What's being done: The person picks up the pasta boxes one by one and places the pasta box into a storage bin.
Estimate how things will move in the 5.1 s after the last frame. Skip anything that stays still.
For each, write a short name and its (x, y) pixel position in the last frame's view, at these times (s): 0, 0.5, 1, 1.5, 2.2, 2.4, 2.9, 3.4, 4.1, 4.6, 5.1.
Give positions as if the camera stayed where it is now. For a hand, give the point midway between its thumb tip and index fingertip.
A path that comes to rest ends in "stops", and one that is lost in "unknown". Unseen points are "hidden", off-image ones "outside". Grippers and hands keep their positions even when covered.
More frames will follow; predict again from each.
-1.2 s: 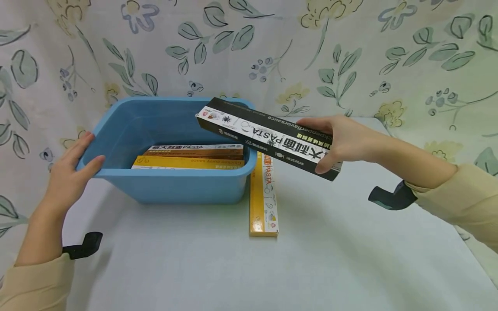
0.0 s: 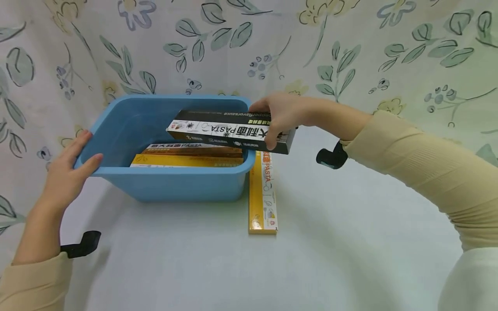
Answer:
black and white pasta box: (230, 131) (205, 134) (207, 136) (195, 133) (187, 144) stops
right hand: (255, 129) (225, 127) (223, 131) (204, 129) (198, 116) (210, 99) (260, 79) (284, 125) (271, 175) (263, 199) (265, 202)

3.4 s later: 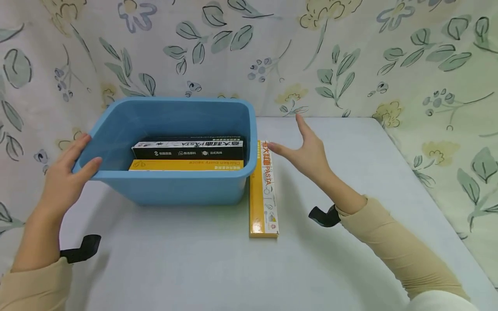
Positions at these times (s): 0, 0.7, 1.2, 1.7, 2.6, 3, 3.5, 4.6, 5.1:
yellow and white pasta box: (263, 187) (263, 187) (263, 186) (264, 185) (284, 179) (294, 169) (302, 161) (308, 141) (281, 142)
right hand: (285, 127) (272, 178) (263, 202) (265, 205) (295, 194) (306, 184) (317, 175) (334, 156) (311, 152)

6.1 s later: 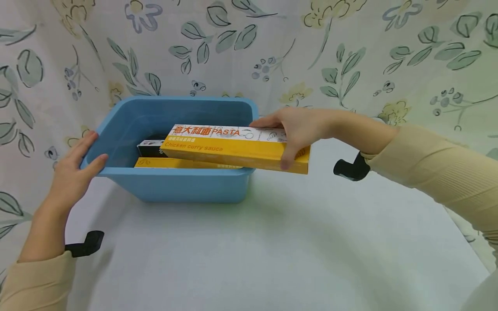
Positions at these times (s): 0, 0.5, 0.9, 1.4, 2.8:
yellow and white pasta box: (235, 148) (213, 148) (203, 144) (194, 148) (185, 161)
right hand: (262, 146) (236, 144) (218, 142) (205, 146) (205, 132)

